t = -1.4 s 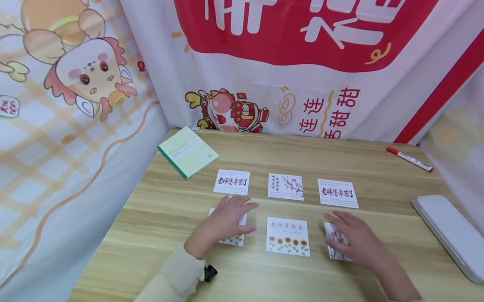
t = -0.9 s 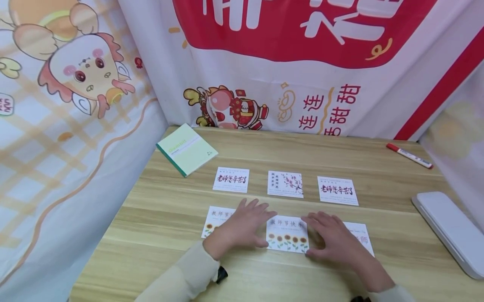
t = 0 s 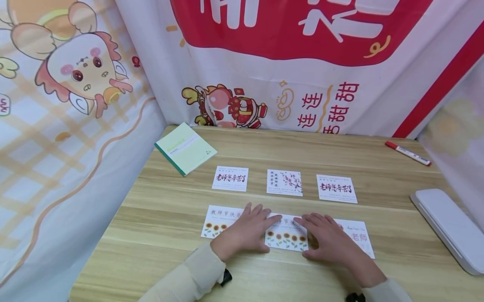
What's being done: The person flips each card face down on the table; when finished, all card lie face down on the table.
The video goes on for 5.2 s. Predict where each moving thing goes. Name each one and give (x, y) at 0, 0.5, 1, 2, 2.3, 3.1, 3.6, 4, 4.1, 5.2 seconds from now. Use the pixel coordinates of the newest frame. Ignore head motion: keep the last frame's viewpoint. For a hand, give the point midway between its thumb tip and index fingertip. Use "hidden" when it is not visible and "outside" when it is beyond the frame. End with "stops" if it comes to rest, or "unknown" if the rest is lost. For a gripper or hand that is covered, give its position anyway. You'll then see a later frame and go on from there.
sunflower greeting card: (287, 233) (287, 233) (288, 232) (293, 223) (295, 223) (306, 211) (304, 214) (300, 217) (298, 219) (289, 228)
left hand: (272, 233) (273, 232) (274, 229) (297, 213) (302, 216) (289, 214) (279, 205) (276, 208) (275, 210) (268, 220)
right hand: (294, 235) (294, 235) (294, 235) (291, 215) (294, 217) (328, 207) (324, 210) (319, 217) (317, 218) (303, 227)

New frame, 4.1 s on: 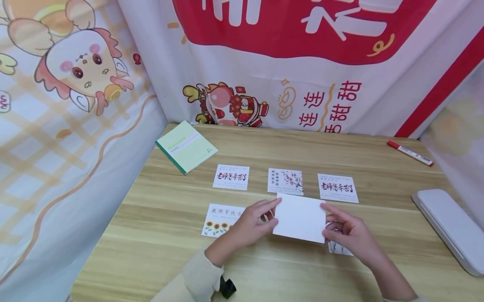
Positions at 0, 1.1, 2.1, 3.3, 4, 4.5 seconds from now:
sunflower greeting card: (299, 218) (290, 228) stops
left hand: (276, 209) (269, 219) (269, 221) (268, 223) (268, 223) (266, 218)
right hand: (318, 218) (304, 226) (302, 227) (300, 227) (300, 228) (300, 221)

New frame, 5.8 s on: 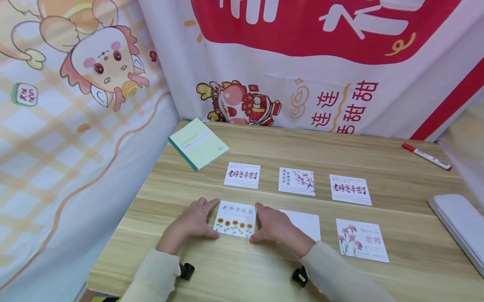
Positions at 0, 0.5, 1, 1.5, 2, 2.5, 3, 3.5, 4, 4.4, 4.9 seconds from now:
sunflower greeting card: (235, 219) (235, 219) (235, 218) (235, 218) (237, 215) (242, 210) (251, 211) (251, 209) (254, 206) (257, 205) (252, 207)
left hand: (216, 217) (216, 215) (216, 215) (217, 215) (221, 207) (239, 201) (258, 203) (264, 204) (246, 200) (238, 200) (230, 199)
right hand: (249, 223) (249, 222) (249, 222) (249, 222) (249, 221) (249, 204) (249, 199) (255, 202) (266, 201) (271, 200) (268, 207)

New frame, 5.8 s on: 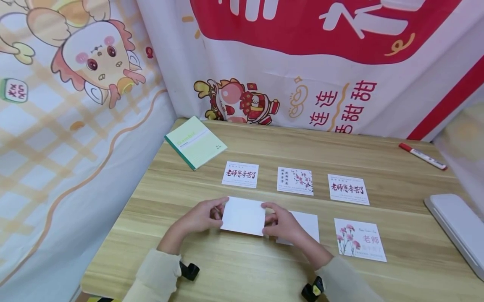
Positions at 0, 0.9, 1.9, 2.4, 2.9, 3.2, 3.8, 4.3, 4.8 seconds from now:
left hand: (223, 210) (222, 214) (221, 207) (221, 177) (223, 173) (223, 172) (224, 173) (224, 172) (228, 163)
right hand: (258, 217) (255, 219) (257, 204) (259, 180) (254, 176) stops

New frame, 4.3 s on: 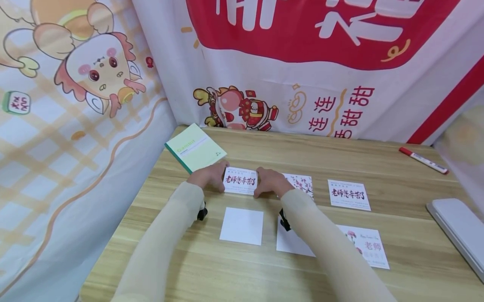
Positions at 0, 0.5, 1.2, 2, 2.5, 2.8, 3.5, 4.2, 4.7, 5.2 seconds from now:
red calligraphy greeting card: (240, 180) (242, 178) (250, 169) (253, 162) (254, 166) (252, 171) (249, 181) stops
left hand: (223, 178) (227, 169) (243, 153) (244, 162) (235, 162) (233, 166) (231, 176) (230, 177) (231, 178) (228, 186)
right hand: (252, 183) (252, 182) (248, 157) (267, 153) (266, 163) (265, 169) (259, 179) stops

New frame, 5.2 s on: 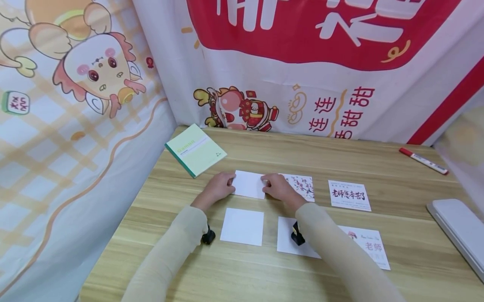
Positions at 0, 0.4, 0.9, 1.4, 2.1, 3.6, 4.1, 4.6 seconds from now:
left hand: (228, 187) (230, 185) (235, 179) (256, 182) (276, 186) (279, 185) (279, 182) (289, 168)
right hand: (258, 183) (258, 183) (268, 177) (305, 183) (306, 186) (306, 187) (306, 187) (301, 181)

